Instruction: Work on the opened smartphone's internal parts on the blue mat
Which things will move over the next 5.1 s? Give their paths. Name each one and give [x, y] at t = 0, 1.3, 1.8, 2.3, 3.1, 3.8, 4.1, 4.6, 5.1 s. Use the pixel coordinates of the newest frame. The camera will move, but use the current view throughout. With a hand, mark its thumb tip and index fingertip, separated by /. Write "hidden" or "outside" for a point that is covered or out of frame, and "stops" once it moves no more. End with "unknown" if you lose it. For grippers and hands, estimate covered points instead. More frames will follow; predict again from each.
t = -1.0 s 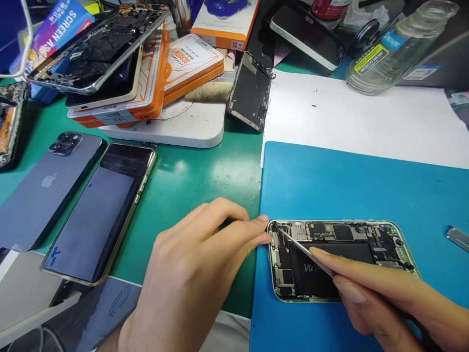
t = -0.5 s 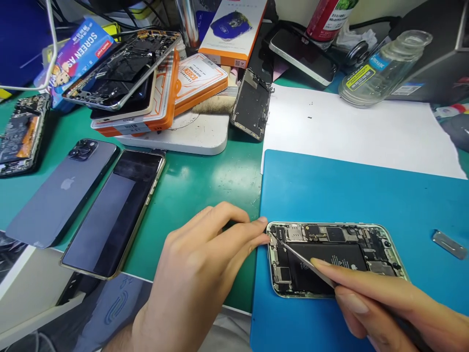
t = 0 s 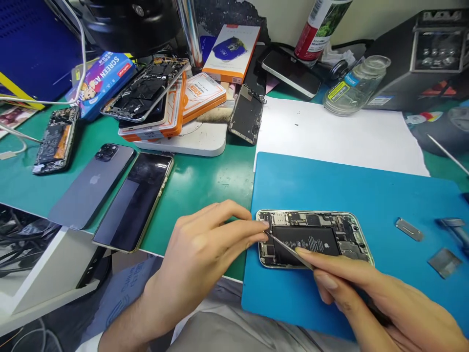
metal tweezers: hidden [316, 255] [334, 255] [380, 303] [289, 282] [315, 290] [299, 293] [289, 275] outside
thin black adhesive strip: hidden [283, 308] [247, 293] [211, 278] hidden hidden hidden hidden outside
left hand: [257, 232]/[268, 226] outside unknown

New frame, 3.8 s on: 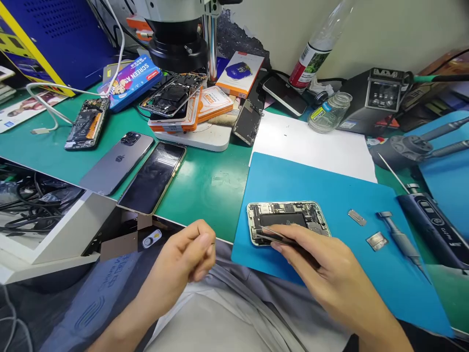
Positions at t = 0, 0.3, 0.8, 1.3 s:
metal tweezers: [284, 241] [274, 247] [269, 236] [315, 290]
left hand: [212, 229]/[204, 255] [207, 233]/[188, 260] [231, 227]/[211, 255] [269, 277]/[262, 262]
right hand: [277, 244]/[262, 233] [269, 246]/[261, 245] [276, 242]/[268, 241] [278, 285]/[269, 282]

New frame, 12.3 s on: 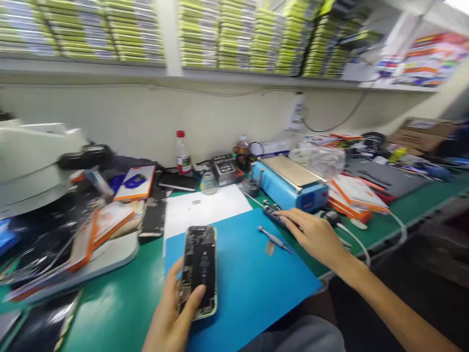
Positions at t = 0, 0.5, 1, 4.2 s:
opened smartphone with exposed battery: [199, 271] [203, 262] [206, 254] hidden
right hand: [281, 217]/[273, 214] [331, 238]/[322, 234] [316, 240]/[312, 236] unknown

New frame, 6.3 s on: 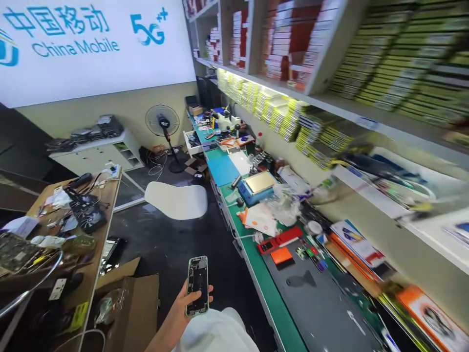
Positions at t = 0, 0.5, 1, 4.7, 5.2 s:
opened smartphone with exposed battery: [197, 286] [189, 202] [208, 174] [226, 167] [226, 167]
left hand: [203, 287]/[201, 274] [189, 193]/[191, 198] [209, 169]/[210, 170] unknown

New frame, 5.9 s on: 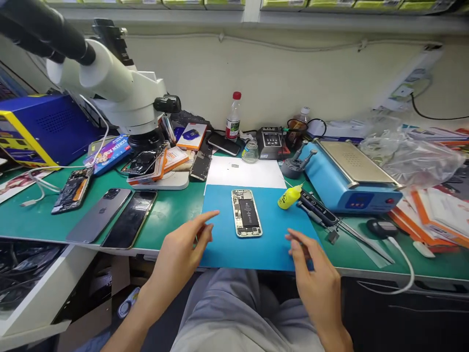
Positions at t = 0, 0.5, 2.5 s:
opened smartphone with exposed battery: [246, 213] [247, 215] [237, 198]
yellow squeeze bottle: [290, 197] [294, 196] [296, 153]
left hand: [210, 229]/[217, 216] [260, 228]/[258, 197] [210, 200]/[215, 189]
right hand: [292, 242]/[287, 231] [289, 195]/[294, 191] unknown

